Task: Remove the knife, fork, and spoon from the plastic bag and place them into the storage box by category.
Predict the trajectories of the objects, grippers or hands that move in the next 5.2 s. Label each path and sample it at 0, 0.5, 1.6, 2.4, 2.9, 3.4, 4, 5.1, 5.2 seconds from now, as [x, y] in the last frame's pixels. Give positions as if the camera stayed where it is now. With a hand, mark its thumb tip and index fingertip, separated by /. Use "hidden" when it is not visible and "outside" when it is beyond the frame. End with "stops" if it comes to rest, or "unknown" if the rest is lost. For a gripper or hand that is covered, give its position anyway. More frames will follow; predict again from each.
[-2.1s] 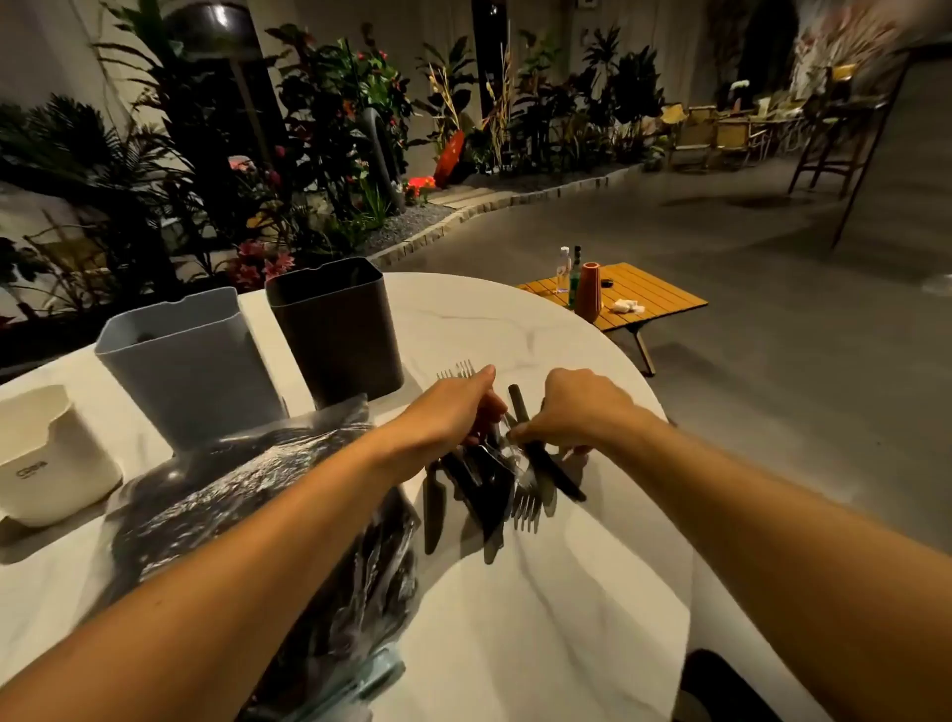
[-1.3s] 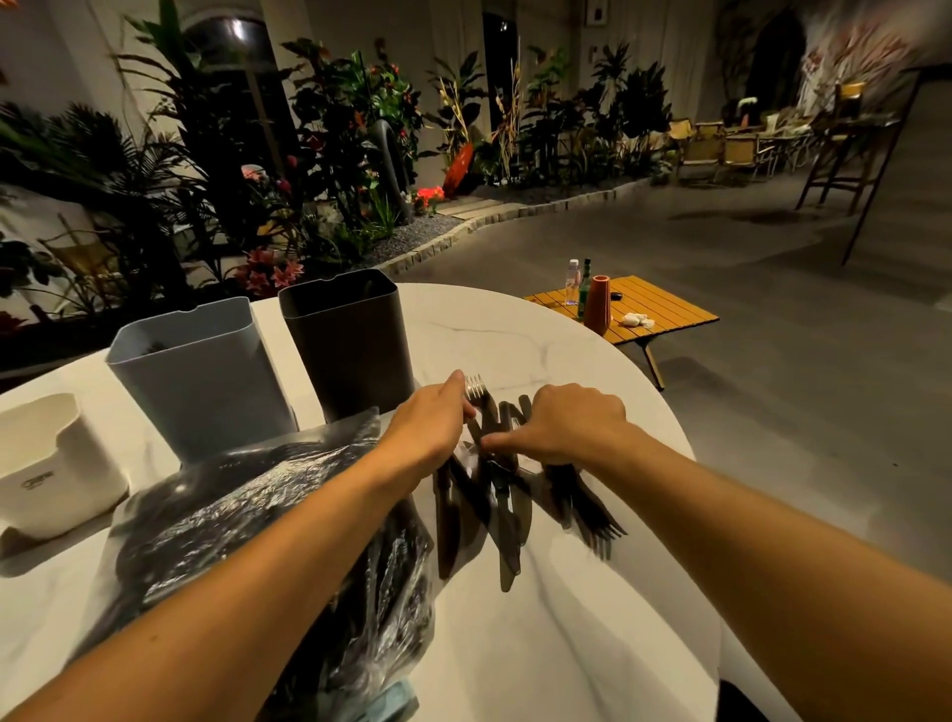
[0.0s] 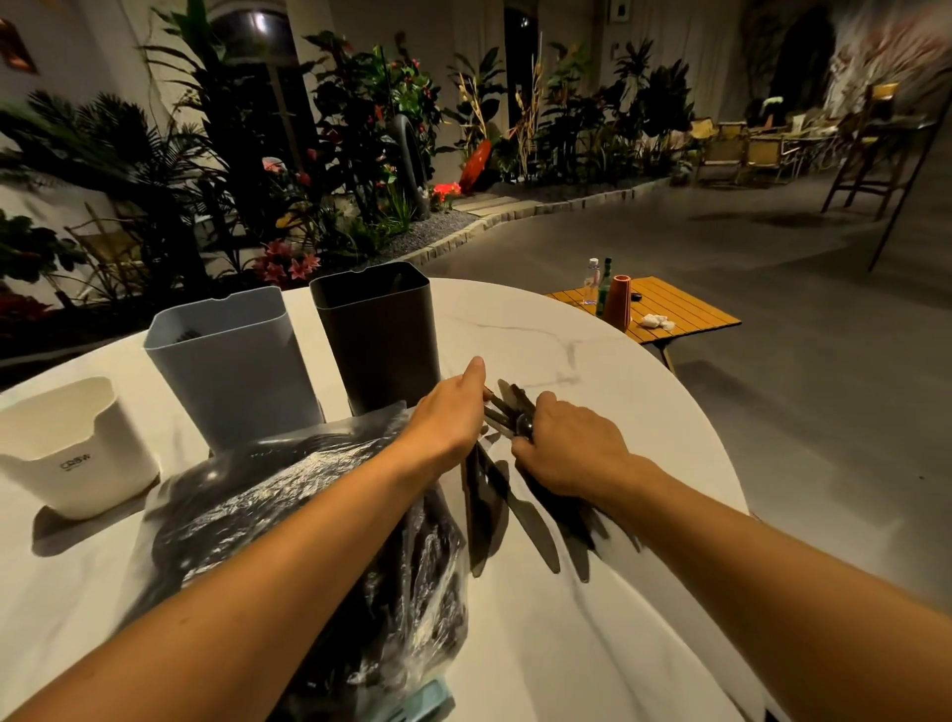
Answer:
bunch of black plastic forks: hidden hidden [340, 343] [236, 453] [272, 463] [215, 475] [181, 478] [133, 459] [129, 462]
clear plastic spoons: hidden hidden hidden [340, 368] [364, 360] [322, 394] [312, 389] [216, 430] [212, 432]
single black plastic fork: hidden hidden hidden hidden hidden [313, 389] [221, 378] [145, 389] [144, 391]
single black plastic fork: hidden hidden hidden hidden hidden [274, 421] [200, 419] [142, 438] [138, 440]
left hand: [474, 354]/[493, 393] [465, 355]/[480, 393] [369, 326]/[392, 326] [267, 420]/[273, 437] [330, 454]/[345, 474] [254, 441]/[298, 478] [234, 419]/[219, 504] [210, 414]/[217, 433] [208, 414]/[219, 439]
right hand: [511, 434]/[537, 416] [517, 409]/[530, 413] [420, 402]/[425, 416] [335, 343]/[316, 369] [352, 344]/[322, 400] [303, 368]/[271, 397] [296, 386]/[301, 446] [245, 429]/[213, 456] [240, 441]/[208, 454]

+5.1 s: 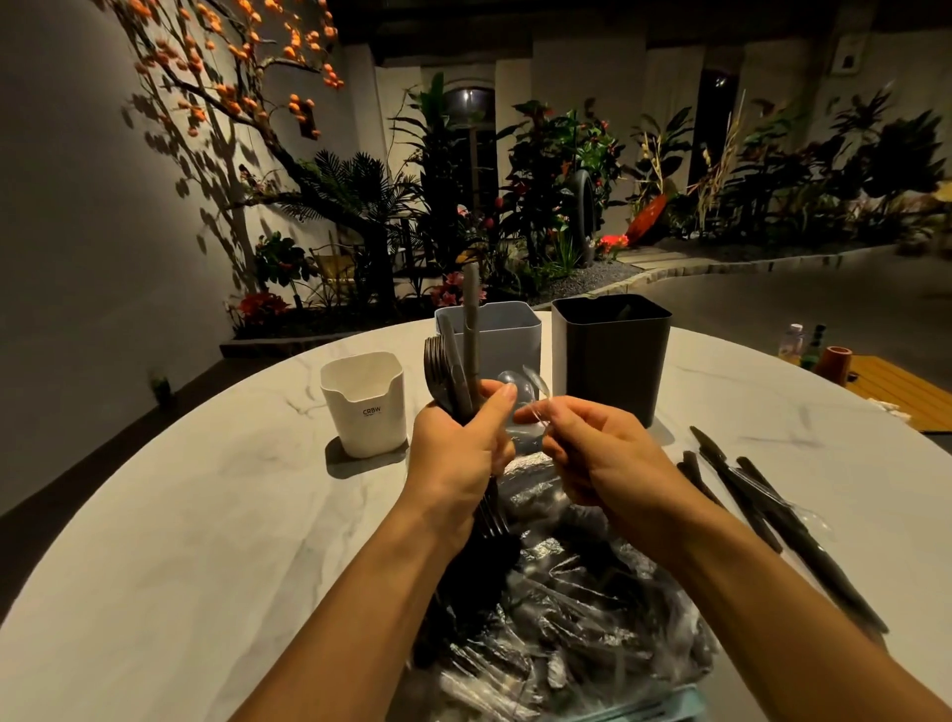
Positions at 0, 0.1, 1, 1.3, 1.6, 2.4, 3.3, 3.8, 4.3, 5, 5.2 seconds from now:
bunch of black plastic forks: [454, 409] [452, 410] [455, 407] [437, 395] [321, 406] [291, 373] [332, 409] [434, 419] [503, 412] [451, 360] [486, 358]
clear plastic spoons: [525, 399] [524, 400] [509, 409] [490, 432] [418, 377] [357, 365] hidden hidden hidden hidden hidden
single black plastic fork: [473, 357] [472, 358] [484, 354] [480, 344] [353, 319] [309, 319] [381, 349] [482, 346] [583, 343] [605, 366] [591, 439]
single black plastic fork: [463, 395] [461, 395] [468, 394] [452, 379] [337, 371] hidden hidden hidden hidden hidden hidden
left hand: [510, 387]/[516, 403] [509, 386]/[516, 408] [522, 390]/[522, 408] [497, 397]/[490, 416] [383, 338]/[395, 370] [312, 333]/[330, 348] [370, 340]/[408, 377] [478, 356]/[516, 379] [546, 352]/[580, 386] [512, 327]/[508, 339] [567, 338]/[536, 337]
right hand: [547, 403]/[513, 421] [546, 411]/[514, 418] [519, 413]/[502, 429] [480, 385]/[468, 378] [412, 329]/[409, 332] [351, 348]/[356, 342] [373, 318]/[362, 334] [470, 333]/[453, 340] [578, 321]/[566, 319] [649, 339]/[610, 365] [592, 417]/[564, 408]

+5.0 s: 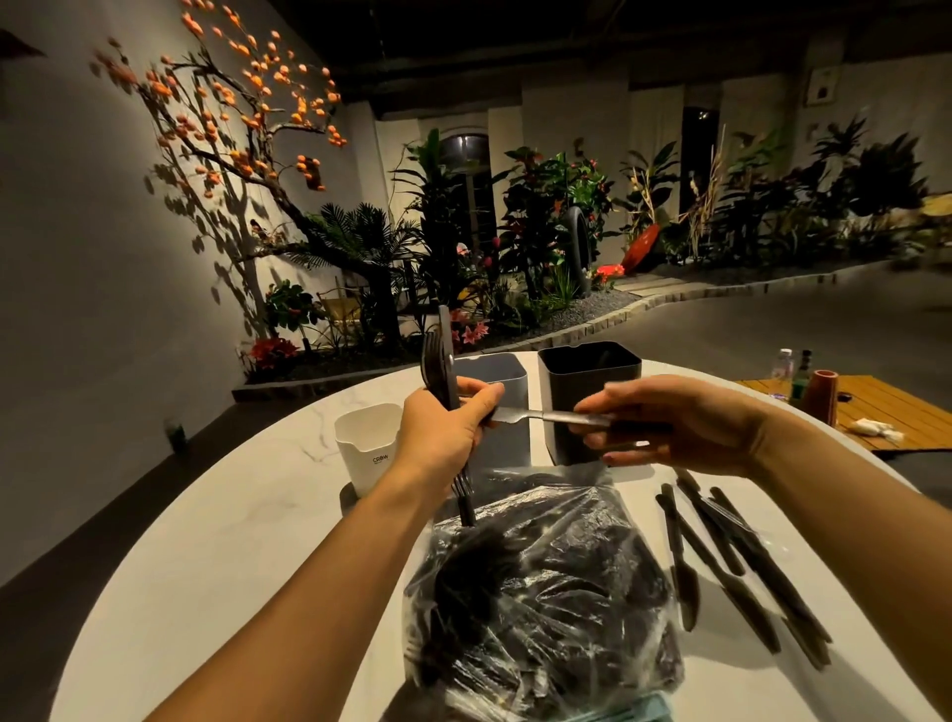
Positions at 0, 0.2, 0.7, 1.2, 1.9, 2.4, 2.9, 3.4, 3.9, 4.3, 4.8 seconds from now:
bunch of black plastic forks: [446, 417] [475, 414] [535, 380] [541, 371] [556, 390] [495, 434] [479, 422] [491, 437] [467, 290] [476, 350] [458, 377]
single black plastic fork: [573, 418] [564, 481] [609, 369] [605, 322] hidden hidden hidden hidden hidden hidden hidden
single black plastic fork: hidden hidden hidden hidden [561, 370] [550, 383] [548, 391] hidden hidden hidden hidden
left hand: [497, 386]/[493, 397] [542, 395]/[517, 394] [546, 320]/[561, 345] [563, 317]/[555, 346] [580, 371]/[574, 371] [533, 386]/[544, 391] [490, 349]/[524, 364] [535, 387]/[508, 397] [455, 275]/[471, 289] [433, 316]/[465, 339] [410, 320]/[441, 340]
right hand: [606, 396]/[577, 417] [562, 463]/[542, 454] [608, 301]/[603, 298] [612, 293]/[612, 287] [570, 308]/[552, 338] [585, 347]/[583, 348] [582, 402]/[585, 408] [499, 356]/[488, 343] [487, 248]/[473, 233] [472, 338]/[465, 333] [479, 335]/[468, 334]

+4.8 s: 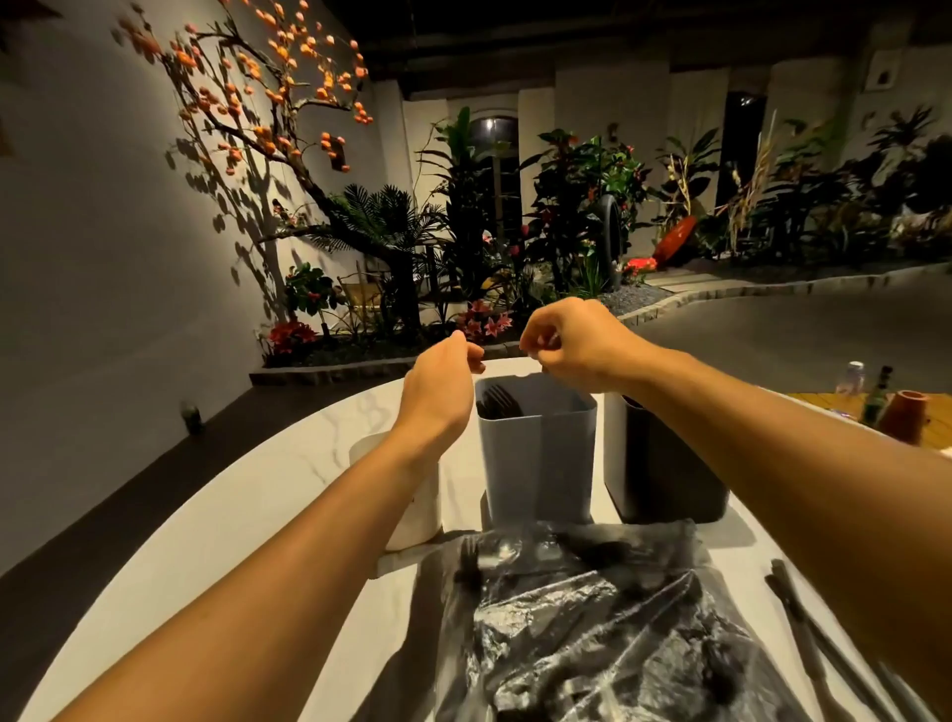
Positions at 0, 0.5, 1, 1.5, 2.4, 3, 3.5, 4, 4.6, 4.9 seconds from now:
bunch of black plastic knives: [826, 640] [826, 640] [826, 640] [855, 657] [877, 647] [876, 620] [840, 516] [639, 476] [584, 523] [580, 524]
left hand: [450, 330]/[487, 356] [589, 422]/[609, 438] [950, 602]/[919, 662] [857, 539]/[810, 577] [778, 494]/[743, 523] [767, 500]/[741, 523] [719, 471]/[731, 499] [636, 480]/[663, 485] [553, 507]/[597, 528] [534, 508]/[577, 518]
right hand: [536, 351]/[521, 349] [670, 450]/[663, 457] [945, 615]/[945, 620] [880, 603]/[928, 653] [876, 638]/[879, 617] [877, 623]/[874, 601] [797, 476]/[798, 493] [631, 443]/[605, 475] [575, 508]/[545, 537] [571, 519]/[533, 547]

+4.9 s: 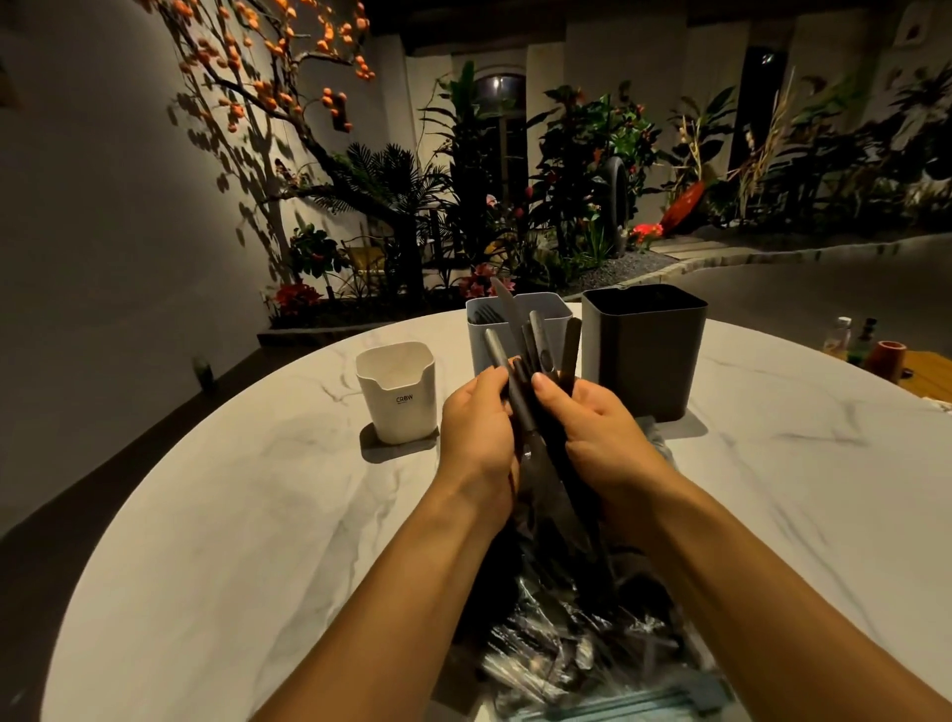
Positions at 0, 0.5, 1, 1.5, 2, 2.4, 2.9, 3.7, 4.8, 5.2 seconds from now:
bunch of black plastic knives: [550, 409] [611, 426] [625, 422] [570, 439] [606, 457] [661, 407] [660, 423] [702, 429] [658, 399] [644, 399]
left hand: [506, 374]/[539, 377] [437, 370]/[459, 370] [516, 394]/[507, 397] [478, 328]/[515, 352] [349, 349]/[376, 347] [489, 359]/[505, 369] [606, 424]/[604, 455] [508, 393]/[500, 403] [634, 456]/[605, 462] [589, 425]/[585, 439]
right hand: [533, 376]/[504, 401] [572, 370]/[545, 395] [592, 364]/[573, 389] [530, 412]/[519, 434] [549, 421]/[529, 441] [645, 321]/[614, 334] [659, 343]/[635, 346] [662, 333]/[632, 361] [701, 330]/[672, 339] [691, 342]/[661, 346]

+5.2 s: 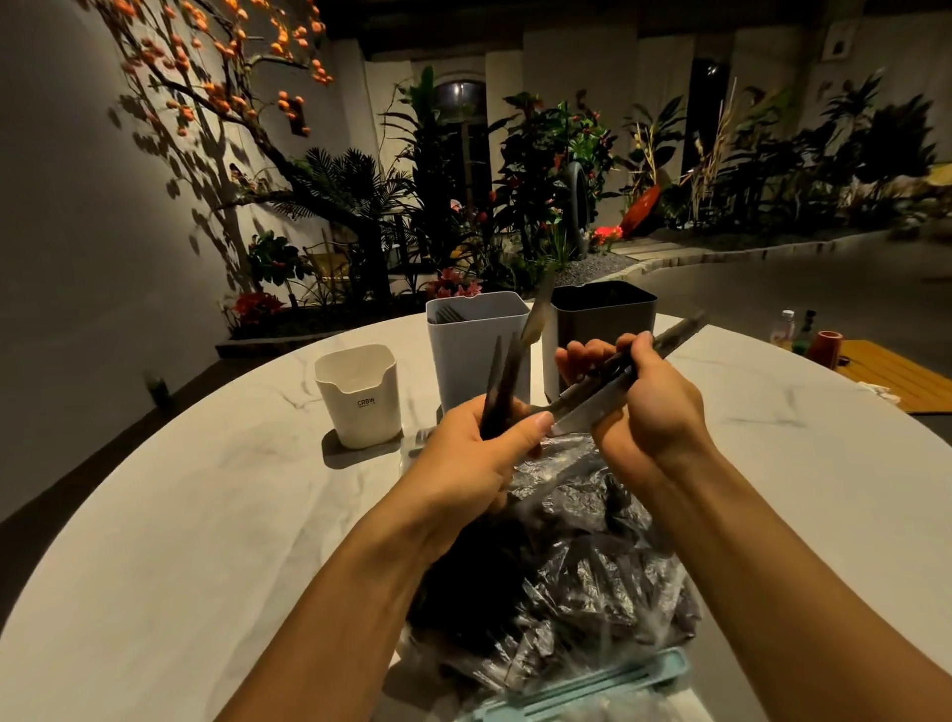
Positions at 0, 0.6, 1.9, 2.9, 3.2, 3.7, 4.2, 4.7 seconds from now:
bunch of black plastic knives: [595, 387] [562, 387] [521, 401] [460, 365] [452, 357] [439, 364] [414, 352] [342, 333]
single clear plastic spoon: hidden hidden hidden hidden hidden hidden [495, 339] [409, 383]
left hand: [546, 416]/[543, 430] [503, 379]/[509, 415] [520, 387]/[518, 409] [514, 377]/[500, 372] [487, 352]/[501, 386] [472, 345]/[480, 396] [471, 335]/[475, 355] [397, 330]/[394, 345]
right hand: [640, 333]/[612, 337] [630, 337]/[597, 340] [561, 345]/[547, 370] [529, 380]/[511, 419] [485, 404]/[464, 426] [560, 345]/[528, 384] [535, 342]/[506, 335] [395, 332]/[384, 327]

